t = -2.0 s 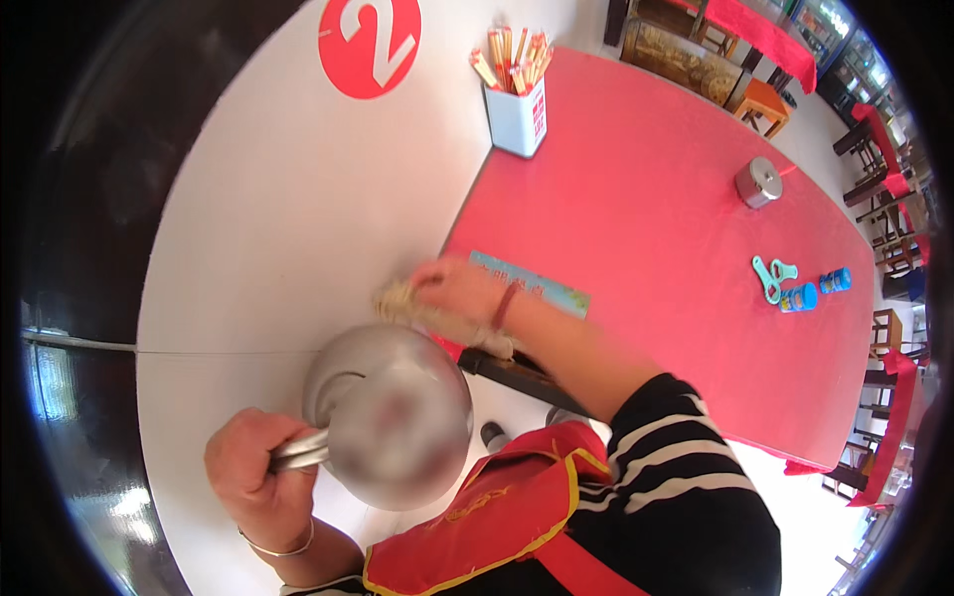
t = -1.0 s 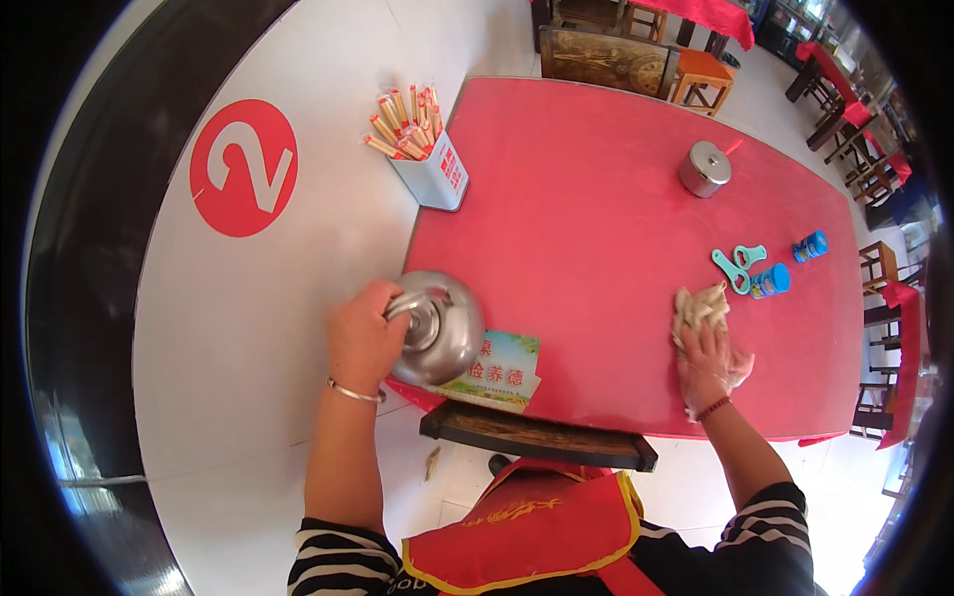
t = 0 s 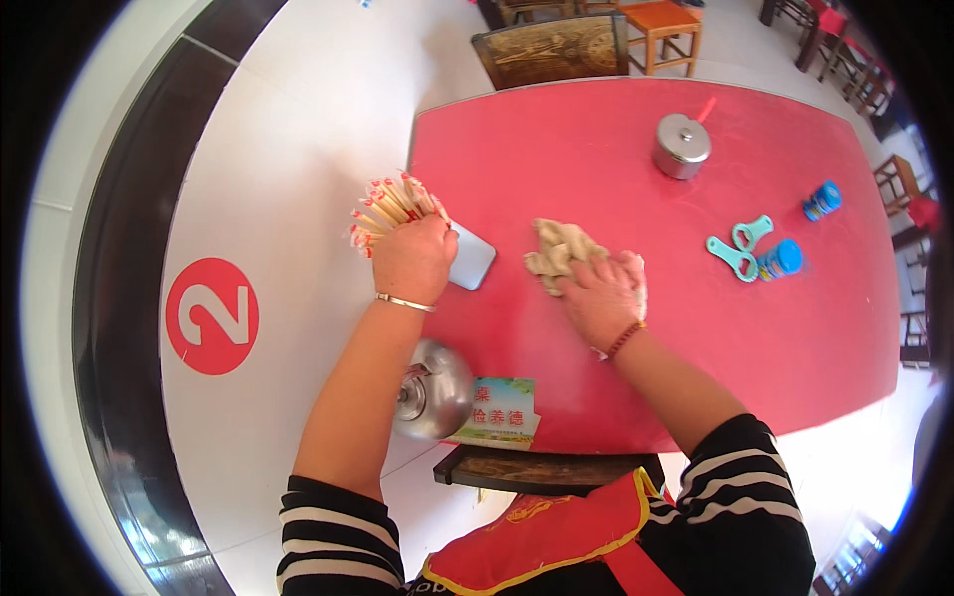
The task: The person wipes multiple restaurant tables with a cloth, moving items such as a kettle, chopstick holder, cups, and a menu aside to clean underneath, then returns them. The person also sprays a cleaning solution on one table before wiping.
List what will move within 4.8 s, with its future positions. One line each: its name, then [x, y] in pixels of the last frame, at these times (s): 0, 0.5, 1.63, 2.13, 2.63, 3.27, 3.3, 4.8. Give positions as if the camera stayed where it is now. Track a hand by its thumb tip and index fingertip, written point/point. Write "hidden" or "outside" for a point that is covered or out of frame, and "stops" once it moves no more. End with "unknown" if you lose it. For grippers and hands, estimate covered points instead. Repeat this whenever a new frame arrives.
beige cleaning cloth: [571, 256] [647, 240] [487, 236] [491, 257] [488, 257] [495, 258] [496, 258] [501, 268]
white plastic holder with chopsticks: [443, 246] [485, 243] [440, 229] [441, 243] [435, 234] [444, 237] [448, 237] [450, 227]
left hand: [449, 232]/[436, 235] [451, 290]/[423, 249] [439, 201]/[426, 192] [446, 232]/[430, 207] [418, 217]/[403, 209] [428, 216]/[405, 220] [430, 219]/[405, 223] [460, 225]/[443, 212]
right hand: [574, 295]/[567, 279] [632, 259]/[632, 247] [470, 238]/[475, 224] [488, 225]/[490, 222] [484, 254]/[484, 250] [488, 242]/[493, 246] [488, 242]/[494, 245] [505, 256]/[504, 246]

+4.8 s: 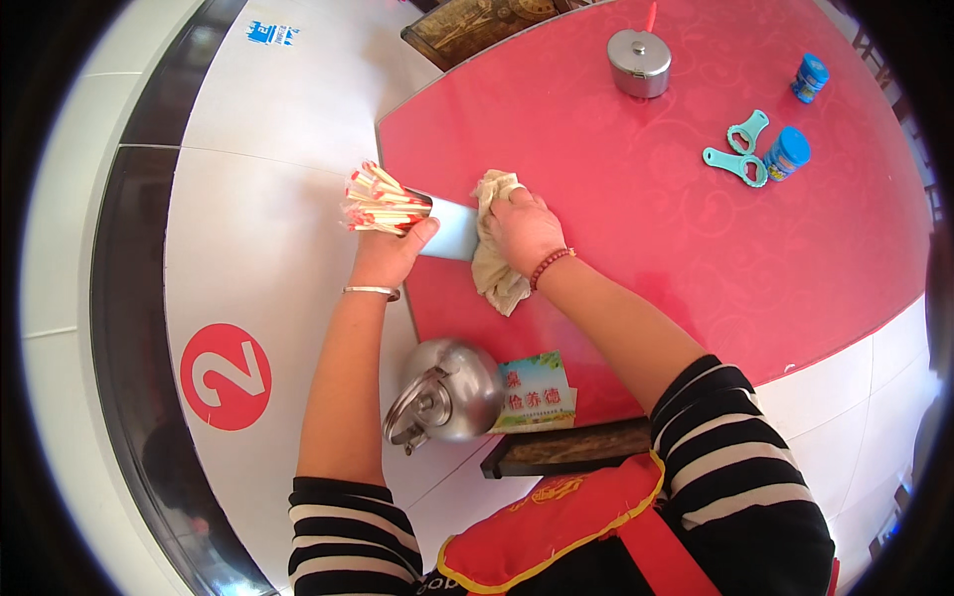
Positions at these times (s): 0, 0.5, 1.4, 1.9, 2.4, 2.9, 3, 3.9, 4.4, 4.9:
beige cleaning cloth: [496, 246] [504, 240] [489, 266] [514, 301] [463, 149] [479, 303] [540, 312] [623, 211] [555, 365] [823, 272]
steel kettle: [447, 392] [447, 392] [447, 392] [447, 392] [447, 392] [447, 392] [447, 392] [370, 387] [391, 382] [437, 370]
white plastic holder with chopsticks: [429, 222] [430, 210] [423, 214] [432, 214] [304, 259] [378, 244] [391, 252] [380, 261] stops
left hand: [435, 217]/[419, 209] [418, 190]/[405, 198] [428, 207]/[405, 210] [430, 207]/[410, 207] [326, 263]/[306, 254] [390, 246]/[370, 236] [391, 248]/[363, 229] [315, 412]/[322, 419] [345, 375]/[338, 392] [391, 358]/[386, 367]
right hand: [497, 233]/[494, 223] [461, 266]/[471, 232] [472, 234]/[481, 233] [505, 258]/[516, 230] [445, 159]/[440, 154] [488, 327]/[480, 332] [537, 345]/[526, 345] [627, 245]/[605, 213] [474, 434]/[449, 426] [807, 297]/[809, 262]

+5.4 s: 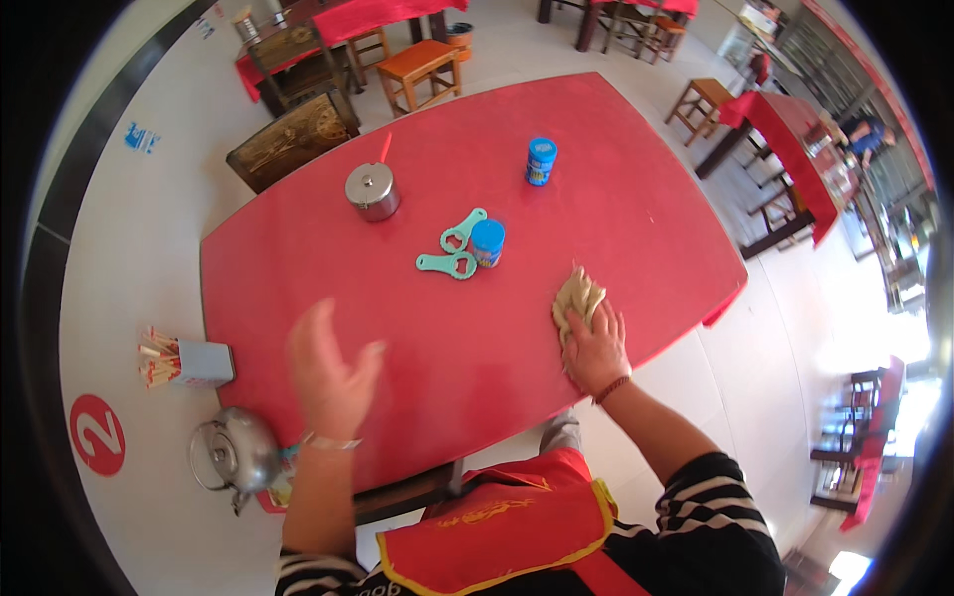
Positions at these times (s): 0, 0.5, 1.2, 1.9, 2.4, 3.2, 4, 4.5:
beige cleaning cloth: [578, 305] [686, 240] [697, 236] [703, 242] [573, 262] [427, 378] [490, 280] [694, 233]
small steel condiment pot with red spoon: [373, 191] [373, 191] [373, 191] [237, 295] [223, 320] stops
blue toothpick jar: [486, 243] [467, 254] [246, 379] stops
blue toothpick jar: [540, 161] [540, 161] [540, 161] [540, 161] [540, 161] [540, 161] [527, 156] [332, 293]
mint green bottle opener: [447, 264] [447, 264] [447, 264] [447, 264] [396, 257] [319, 291] [304, 352] [304, 352]
mint green bottle opener: [462, 231] [462, 231] [462, 231] [462, 231] [462, 231] [320, 291] [286, 341] [286, 341]
left hand: [367, 351]/[324, 309] [483, 256]/[441, 246] [274, 341]/[231, 349] [263, 303]/[227, 289] [403, 293]/[384, 270] [322, 315]/[306, 310] [529, 174]/[516, 140] [338, 297]/[305, 279]
right hand: [570, 340]/[570, 311] [684, 211]/[683, 195] [692, 219]/[695, 204] [701, 224]/[702, 211] [580, 297]/[562, 274] [379, 416]/[360, 409] [442, 246]/[427, 229] [700, 202]/[699, 191]

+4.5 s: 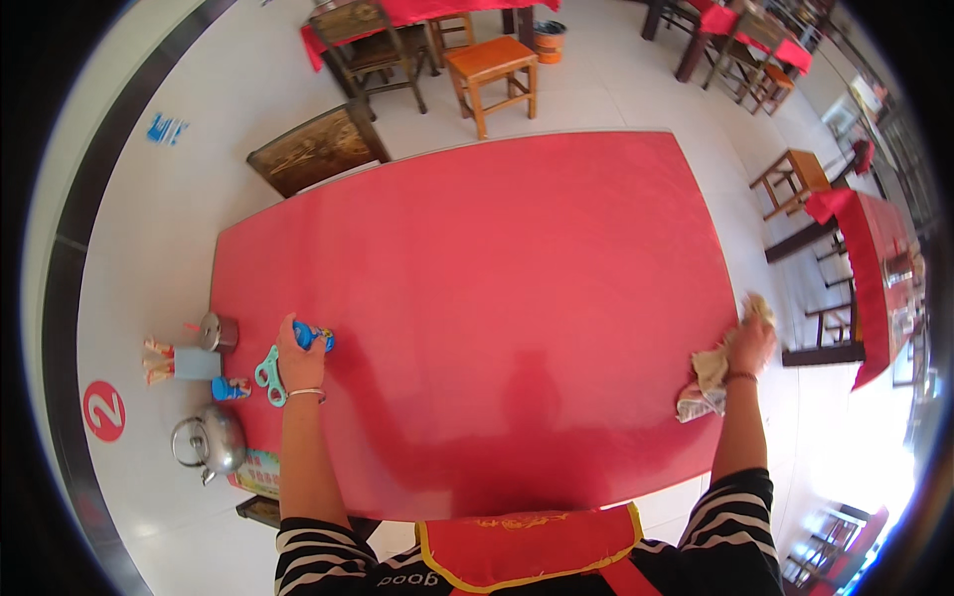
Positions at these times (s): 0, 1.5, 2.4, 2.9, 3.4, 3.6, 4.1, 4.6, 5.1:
beige cleaning cloth: [723, 362] [665, 224] [265, 289] [678, 174] [485, 370] [421, 433] [747, 415] [841, 484] [857, 480]
blue toothpick jar: [312, 337] [254, 348] [254, 348] [254, 348] [254, 348] [254, 348] hidden hidden hidden
left hand: [318, 339]/[291, 315] [376, 395]/[341, 366] [395, 396]/[357, 370] [364, 392]/[335, 363] [365, 364]/[337, 343] [361, 351]/[335, 332] [479, 390]/[444, 366] [678, 328]/[666, 298] [825, 282]/[831, 256]
right hand: [744, 330]/[749, 315] [692, 222]/[690, 213] [275, 307]/[278, 291] [649, 174]/[665, 173] [481, 413]/[491, 388] [429, 474]/[429, 434] [723, 444]/[737, 432] [843, 491]/[844, 486] [868, 477]/[865, 473]

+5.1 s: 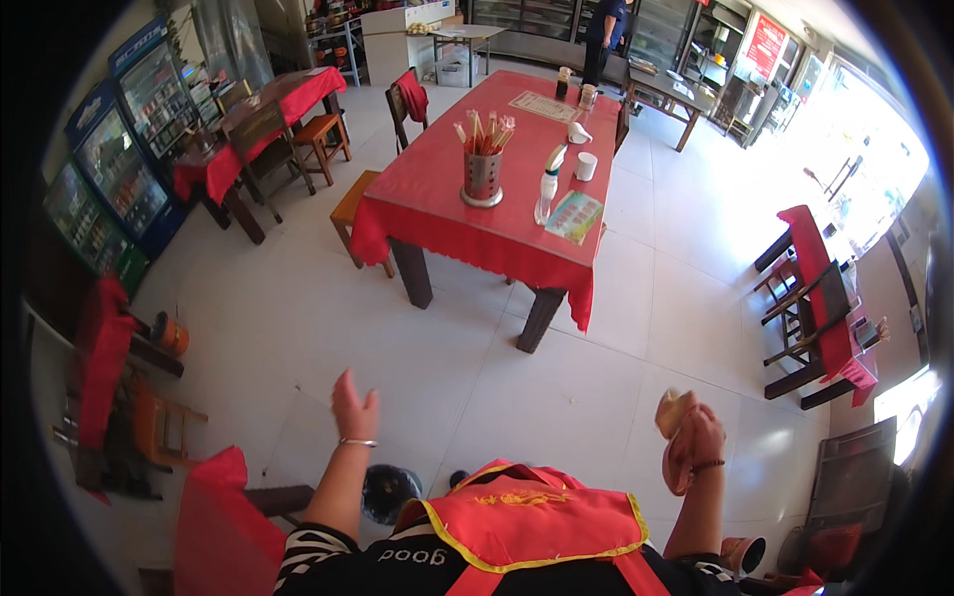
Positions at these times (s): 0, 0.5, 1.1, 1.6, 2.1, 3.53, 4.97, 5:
beige cleaning cloth: [678, 432] [553, 242] [455, 154] [466, 141] [435, 134] [465, 162] [507, 168] [507, 166]
perforated steel holder with chopsticks: [481, 170] [481, 170] [393, 151] [351, 173] [349, 165] [396, 142] [407, 154] [407, 154]
left hand: [369, 393]/[344, 369] [476, 201]/[464, 171] [388, 172]/[383, 158] [339, 194]/[331, 178] [337, 185]/[333, 171] [384, 159]/[380, 148] [500, 232]/[511, 207] [502, 229]/[513, 204]
right hand: [695, 407]/[687, 404] [553, 271]/[545, 278] [458, 200]/[459, 192] [460, 143]/[466, 141] [430, 167]/[427, 160] [493, 233]/[489, 229] [581, 182]/[598, 162] [580, 180]/[597, 163]

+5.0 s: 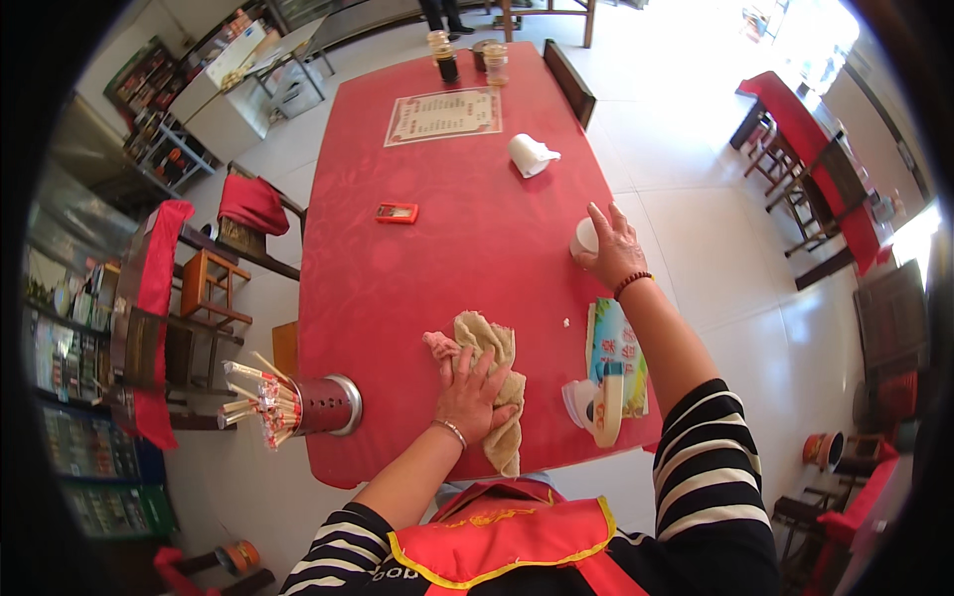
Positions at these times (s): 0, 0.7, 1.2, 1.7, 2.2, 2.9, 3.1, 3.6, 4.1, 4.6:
beige cleaning cloth: [484, 372] [440, 268] [440, 268] [440, 268] [466, 289] [486, 308] [486, 308] [486, 308] [484, 302] [461, 284]
white paper cup: [587, 238] [369, 287] [353, 348] stops
small flat red box: [396, 213] [396, 213] [396, 213] [396, 214] [352, 316] stops
clear spray bottle with teal nozzle: [593, 404] [593, 404] [593, 404] [593, 404] [593, 404] [593, 404] [593, 404] [598, 384] [357, 424] [357, 426]
left hand: [511, 406]/[505, 363] [498, 414]/[475, 372] [444, 456]/[419, 424] [445, 460]/[420, 429] [436, 457]/[414, 425] [500, 464]/[459, 405] [599, 439]/[552, 369] [606, 405]/[581, 376] [391, 421]/[343, 423] [394, 423]/[380, 415]
right hand: [584, 259]/[596, 212] [390, 303]/[380, 258] [369, 273]/[373, 247] [411, 219]/[418, 213] [454, 296]/[458, 271] [655, 416]/[653, 404] [668, 344]/[662, 335] [573, 286]/[566, 272] [457, 292]/[444, 263] [431, 253]/[418, 229]

